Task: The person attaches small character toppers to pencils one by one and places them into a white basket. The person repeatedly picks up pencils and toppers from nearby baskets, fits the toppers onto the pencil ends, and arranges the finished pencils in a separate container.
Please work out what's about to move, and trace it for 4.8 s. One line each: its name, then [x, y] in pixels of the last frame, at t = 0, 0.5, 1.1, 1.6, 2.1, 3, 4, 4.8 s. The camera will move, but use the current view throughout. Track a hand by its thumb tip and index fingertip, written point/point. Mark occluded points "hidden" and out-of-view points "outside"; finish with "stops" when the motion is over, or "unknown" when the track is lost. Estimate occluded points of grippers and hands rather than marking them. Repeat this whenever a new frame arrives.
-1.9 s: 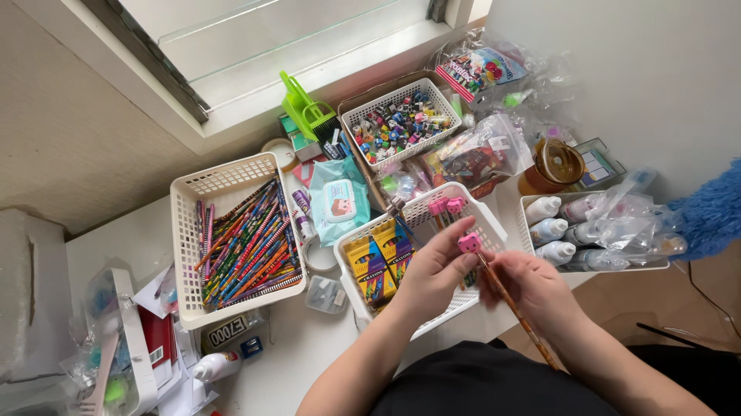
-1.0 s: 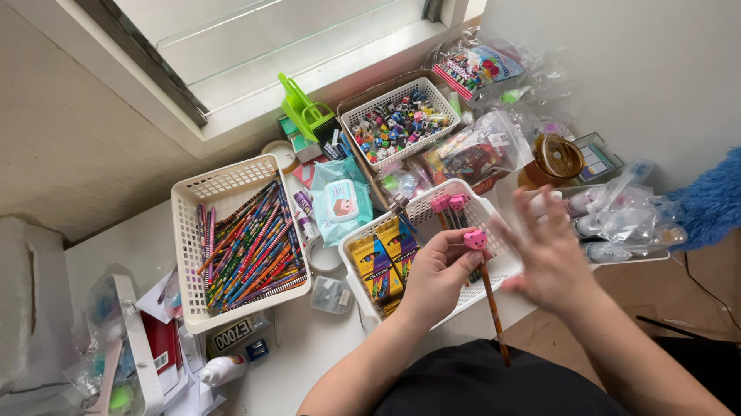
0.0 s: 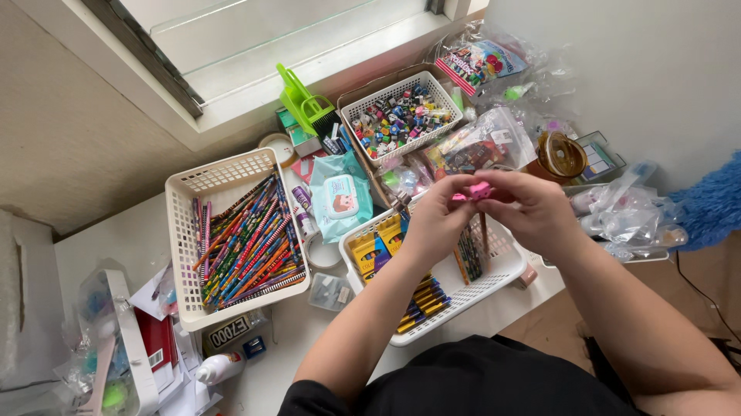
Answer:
orange pencil with pink character topper: [483, 224] [458, 239] hidden hidden hidden hidden hidden hidden
pink striped pencil: hidden hidden hidden hidden hidden [434, 203] [450, 212] [477, 220]
pink character topper with yellow detail: hidden hidden hidden hidden hidden [447, 169] [476, 183] [486, 174]
left hand: [478, 201]/[479, 176] [405, 195]/[401, 205] [264, 230]/[267, 227] [264, 216]/[265, 212] [279, 223]/[280, 226] [427, 208]/[431, 203] [446, 221]/[447, 211] [403, 223]/[401, 205]
right hand: [482, 205]/[480, 173] [440, 211]/[439, 203] [446, 211]/[441, 193] [420, 129]/[412, 127] [414, 130]/[415, 131] [462, 174]/[448, 170] [487, 187]/[478, 189] [488, 180]/[491, 178]

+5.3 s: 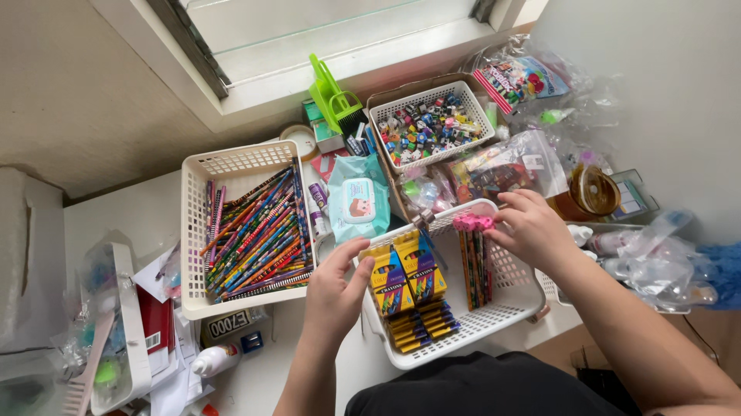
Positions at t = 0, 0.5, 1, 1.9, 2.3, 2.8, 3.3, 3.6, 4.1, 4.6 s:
blue patterned pencil: hidden hidden hidden hidden hidden [449, 249] [508, 293] [522, 310] [522, 302] [476, 290]
pink smiling character topper: hidden hidden hidden [411, 120] [432, 130] [489, 211] [536, 267] [551, 283] [549, 279] [450, 214]
left hand: [370, 260]/[370, 242] [323, 251]/[326, 241] [314, 242]/[314, 234] [281, 234]/[278, 232] [280, 220]/[279, 220] [449, 264]/[446, 251] [512, 312]/[507, 299] [526, 328]/[523, 318] [530, 315]/[514, 305] [477, 256]/[451, 241]
right hand: [489, 230]/[496, 218] [470, 141]/[468, 140] [408, 119]/[403, 124] [411, 123]/[415, 118] [433, 140]/[438, 128] [503, 221]/[490, 198] [542, 282]/[547, 260] [554, 297]/[562, 280] [563, 314]/[554, 266] [477, 312]/[459, 294]

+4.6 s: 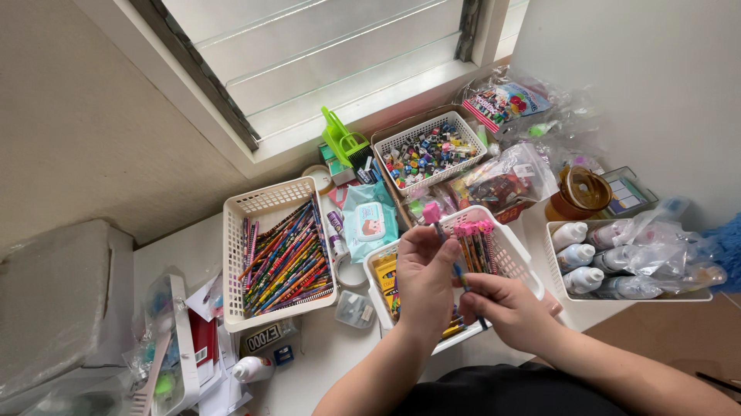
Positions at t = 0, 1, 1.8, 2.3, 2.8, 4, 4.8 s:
blue patterned pencil: [461, 277] [458, 284] [466, 268] [471, 268] [476, 281] [492, 297] [487, 294]
pink smiling character topper: [431, 214] [414, 251] [411, 247] [420, 242] [436, 256] [479, 303] [468, 304]
left hand: [454, 244]/[432, 235] [392, 234]/[404, 249] [387, 239]/[398, 229] [419, 251]/[414, 239] [424, 257]/[429, 255] [463, 301]/[465, 294] [466, 306]/[463, 299]
right hand: [467, 298]/[451, 286] [473, 305]/[462, 286] [492, 286]/[483, 266] [495, 285]/[486, 267] [489, 292]/[474, 288] [497, 299]/[484, 290] [500, 292]/[493, 285]

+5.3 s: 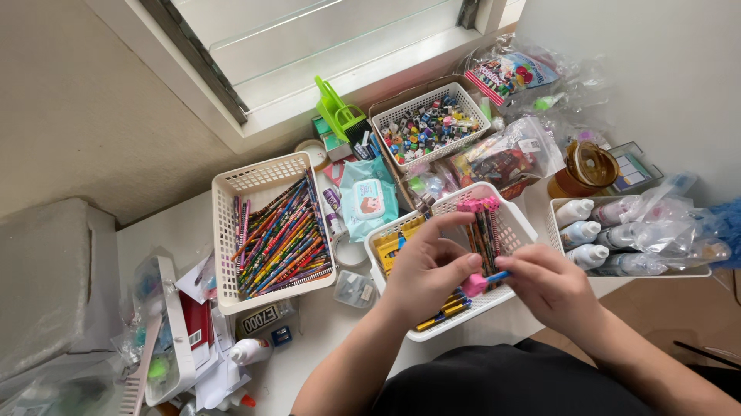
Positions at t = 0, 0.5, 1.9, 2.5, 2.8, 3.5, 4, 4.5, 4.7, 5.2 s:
blue patterned pencil: [501, 276] [495, 241] [490, 244] [486, 245] [486, 245] [486, 245] hidden hidden hidden hidden
pink smiling character topper: [474, 284] [513, 201] [485, 210] [491, 208] [491, 208] [491, 208] [491, 208] hidden hidden hidden
yellow-orange patterned pencil: hidden hidden hidden hidden hidden hidden hidden [441, 214] [450, 225] [478, 242]
yellow character topper: hidden hidden hidden hidden hidden hidden [424, 127] [458, 195] [471, 202] [500, 222]
left hand: [480, 261]/[473, 220] [393, 231]/[403, 226] [320, 245]/[324, 241] [300, 234]/[300, 231] [306, 223]/[296, 219] [293, 243]/[299, 242] [329, 201]/[328, 201] [434, 218]/[435, 215] [445, 227]/[446, 226] [472, 248]/[469, 248]
right hand: [504, 275]/[497, 264] [491, 239]/[493, 237] [494, 217]/[483, 203] [464, 147]/[461, 142] [422, 125]/[418, 122] [406, 134]/[407, 132] [431, 122]/[424, 124] [472, 191]/[461, 185] [486, 200]/[479, 195] [516, 228]/[514, 220]

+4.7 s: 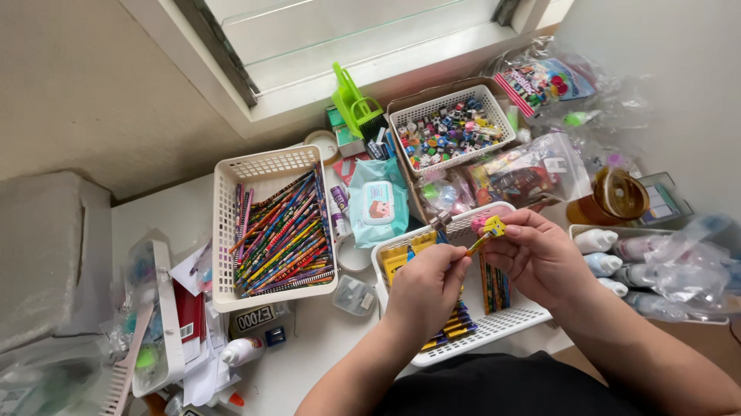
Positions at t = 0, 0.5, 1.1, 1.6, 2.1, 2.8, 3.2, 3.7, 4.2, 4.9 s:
yellow-orange patterned pencil: [469, 252] [499, 278] [514, 301] [503, 318] [484, 343] [457, 378] [457, 373] [455, 367] [454, 362] [475, 297]
yellow character topper: [493, 228] [525, 258] [536, 282] [536, 293] [523, 305] [521, 309] [518, 303] [517, 301] [511, 300] [500, 271]
left hand: [465, 258]/[466, 256] [495, 289]/[491, 289] [514, 318]/[514, 302] [515, 332]/[507, 320] [519, 330]/[511, 305] [511, 328]/[510, 307] [506, 326]/[509, 291] [507, 323]/[510, 297] [497, 319]/[503, 293] [490, 300]/[497, 280]
right hand: [510, 228]/[502, 222] [542, 266]/[541, 258] [554, 290]/[556, 254] [560, 314]/[553, 281] [542, 312]/[537, 295] [544, 309]/[535, 295] [546, 303]/[535, 296] [531, 286]/[527, 288] [610, 261]/[579, 270] [531, 288]/[521, 276]

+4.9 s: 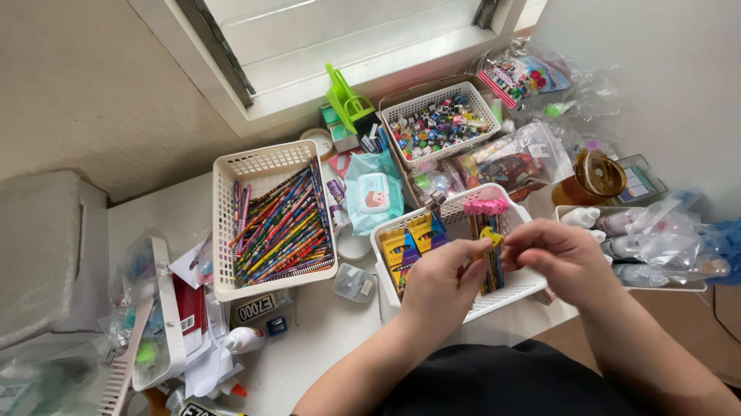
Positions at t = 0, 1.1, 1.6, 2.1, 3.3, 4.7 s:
yellow-orange patterned pencil: [468, 266] [473, 247] [458, 246] [458, 245] [458, 245] hidden
yellow character topper: [490, 238] [485, 206] [456, 216] stops
left hand: [482, 262]/[487, 244] [382, 255]/[390, 257] [376, 253]/[388, 256] [353, 242]/[359, 238] [300, 228]/[305, 225] [480, 230]/[477, 222]
right hand: [520, 254]/[509, 244] [492, 206]/[486, 202] [470, 215]/[453, 209] [484, 126]/[478, 124] [456, 123]/[453, 125] [507, 201]/[498, 192]

